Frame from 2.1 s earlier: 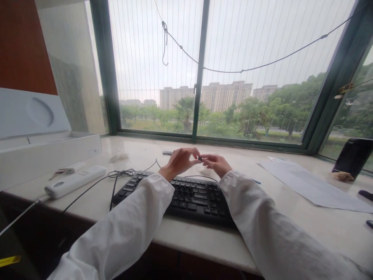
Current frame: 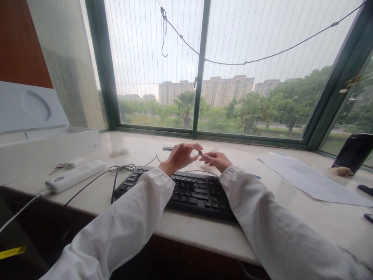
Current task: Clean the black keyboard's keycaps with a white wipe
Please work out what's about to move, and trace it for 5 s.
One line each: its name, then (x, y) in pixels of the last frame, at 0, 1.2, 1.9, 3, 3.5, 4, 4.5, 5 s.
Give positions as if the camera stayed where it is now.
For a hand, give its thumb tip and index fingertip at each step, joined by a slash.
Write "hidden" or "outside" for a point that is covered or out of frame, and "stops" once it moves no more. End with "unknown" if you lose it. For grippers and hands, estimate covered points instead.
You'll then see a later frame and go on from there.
white wipe: (205, 166) (205, 166) (205, 166) (205, 166) (205, 166) (205, 166) (216, 161) (216, 159)
black keycap: (200, 153) (193, 183) (192, 184) (192, 180) (192, 180) hidden hidden hidden
left hand: (199, 154)/(203, 151) (191, 183)/(194, 182) (192, 184)/(194, 181) (188, 183)/(184, 172) (191, 180)/(185, 174) (173, 154)/(174, 154) (182, 147)/(183, 147) (184, 147)/(185, 148)
right hand: (200, 155)/(199, 157) (200, 160)/(199, 162) (196, 166)/(197, 167) (194, 183)/(199, 178) (193, 179)/(197, 176) (220, 159)/(224, 157) (220, 163)/(220, 161) (217, 163)/(217, 159)

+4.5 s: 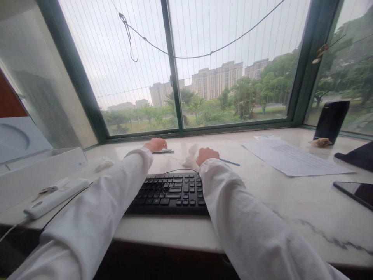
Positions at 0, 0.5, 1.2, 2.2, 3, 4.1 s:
white wipe: (191, 158) (191, 156) (191, 155) (190, 155) (190, 155) (167, 157)
black keycap: hidden hidden hidden hidden (171, 148) (178, 153)
left hand: (165, 148)/(166, 149) (168, 148)/(170, 149) (168, 147)/(170, 149) (170, 148)/(170, 148) (172, 148)/(171, 148) (175, 153)/(177, 153)
right hand: (199, 158)/(200, 156) (196, 159)/(197, 155) (198, 158)/(197, 156) (198, 159)/(197, 157) (197, 157)/(198, 156) (175, 148)/(180, 149)

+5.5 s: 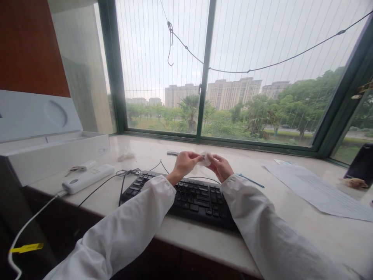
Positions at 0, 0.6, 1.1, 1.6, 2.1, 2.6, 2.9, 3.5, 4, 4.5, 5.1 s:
white wipe: (206, 160) (203, 171) (204, 174) (205, 173) (207, 169) stops
black keycap: (204, 158) (206, 163) (208, 163) (206, 161) (203, 158) (201, 164) (199, 166) (188, 189) stops
left hand: (204, 157)/(202, 158) (204, 165)/(208, 163) (209, 167)/(208, 162) (207, 164)/(205, 161) (203, 159)/(205, 157) (204, 166)/(204, 162) (200, 171)/(202, 169) (188, 191)/(189, 187) stops
right hand: (207, 155)/(206, 157) (206, 159)/(206, 161) (206, 158)/(206, 161) (208, 156)/(209, 159) (209, 155)/(208, 158) (200, 165)/(202, 163) (200, 164)/(201, 166) (201, 165)/(202, 168) stops

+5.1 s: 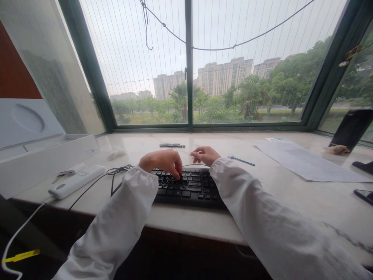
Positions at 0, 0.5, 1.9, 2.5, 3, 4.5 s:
left hand: (180, 179)/(181, 175) (181, 180)/(181, 177) (179, 182)/(175, 172) (174, 156)/(168, 155) (171, 150)/(169, 148) unknown
right hand: (190, 155)/(192, 157) (190, 155)/(191, 157) (182, 177)/(184, 179) (200, 155)/(202, 155) (201, 155)/(200, 153) (200, 156)/(202, 157)

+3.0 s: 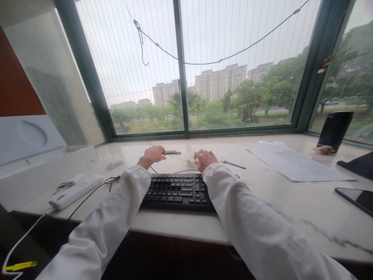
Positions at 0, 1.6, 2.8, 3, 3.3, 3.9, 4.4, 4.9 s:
white wipe: (192, 163) (192, 160) (187, 159) (186, 162) (184, 161) (185, 162) stops
right hand: (195, 161)/(195, 159) (194, 162)/(196, 163) (195, 148)/(193, 146) (190, 151)/(190, 147) (187, 150)/(184, 150) (186, 151)/(188, 146) (188, 150)/(191, 148) (189, 148)/(192, 145)

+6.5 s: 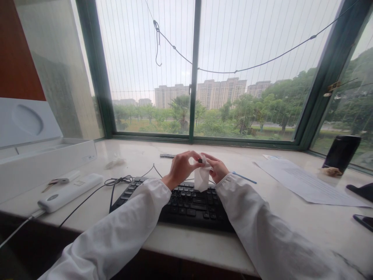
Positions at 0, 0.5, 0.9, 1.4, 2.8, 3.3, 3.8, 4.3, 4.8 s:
white wipe: (202, 175) (217, 159) (217, 171) stops
black keycap: (203, 161) (197, 159) (179, 186) (177, 193) (179, 191) (179, 192) hidden hidden hidden
left hand: (204, 164)/(201, 160) (199, 164)/(200, 159) (177, 189)/(184, 184) (176, 196)/(181, 191) (175, 197)/(175, 186) (175, 198)/(174, 186) (165, 166)/(164, 164) (170, 158)/(170, 156) (178, 153)/(179, 154)
right hand: (201, 158)/(201, 154) (216, 154)/(218, 151) (199, 166)/(196, 162) (190, 176)/(187, 177) (180, 192)/(184, 188) (180, 192)/(182, 189) (219, 164)/(222, 161) (221, 170)/(219, 166) (220, 169)/(215, 168)

